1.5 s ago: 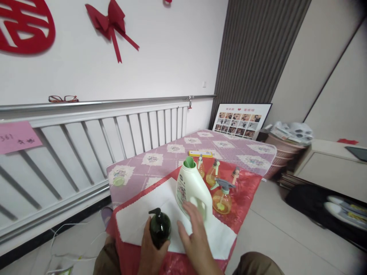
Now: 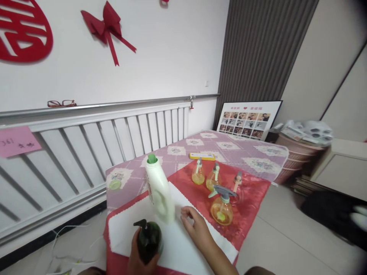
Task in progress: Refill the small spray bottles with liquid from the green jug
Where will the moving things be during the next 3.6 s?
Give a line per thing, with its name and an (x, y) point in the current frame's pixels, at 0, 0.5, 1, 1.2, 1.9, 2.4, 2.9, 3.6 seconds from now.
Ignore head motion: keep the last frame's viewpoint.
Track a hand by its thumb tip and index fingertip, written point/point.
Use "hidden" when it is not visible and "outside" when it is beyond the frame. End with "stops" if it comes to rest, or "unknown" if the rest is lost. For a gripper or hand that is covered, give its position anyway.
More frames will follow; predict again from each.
dark green pump bottle: (149, 240) (163, 238) (195, 204) (193, 193) (197, 192) (199, 191) stops
left hand: (154, 249)/(140, 229) (164, 258)/(154, 223) (201, 216)/(185, 195) (200, 203)/(185, 188) (202, 201)/(187, 184) (205, 200)/(191, 184) unknown
right hand: (183, 216)/(182, 213) (205, 231)/(203, 232) (208, 230)/(206, 233) (208, 230)/(206, 234) (228, 217)/(234, 216) (217, 214)/(228, 199) (218, 212)/(226, 197) (215, 209)/(228, 195)

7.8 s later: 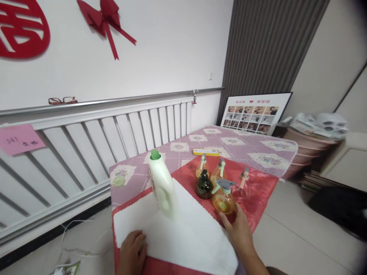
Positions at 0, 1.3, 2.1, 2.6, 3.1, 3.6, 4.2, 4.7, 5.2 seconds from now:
light green detergent jug: (162, 184) (162, 184) (162, 184) (162, 184) (162, 184) (162, 184) (162, 184) (162, 184) (170, 179)
left hand: (145, 242)/(146, 235) (145, 241)/(146, 235) (144, 242)/(146, 234) (144, 241)/(146, 234) (141, 236)/(142, 225) (157, 212)/(149, 188) (158, 242)/(161, 223) (149, 247)/(154, 237) (150, 246)/(153, 238)

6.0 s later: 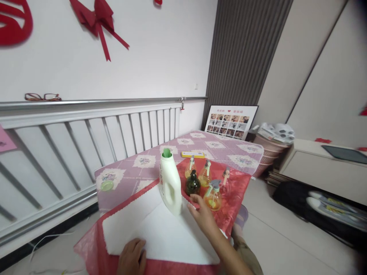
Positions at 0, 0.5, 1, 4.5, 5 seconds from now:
light green detergent jug: (170, 183) (170, 183) (172, 203) stops
round yellow spray bottle: (213, 199) (213, 199) (213, 199) outside outside
grey spray head with green trigger: (215, 185) (215, 185) (215, 185) (173, 231) (170, 233)
right hand: (188, 204)/(189, 197) (172, 189)/(173, 188) (208, 205)/(210, 208) outside/(166, 235) (163, 249)/(159, 242)

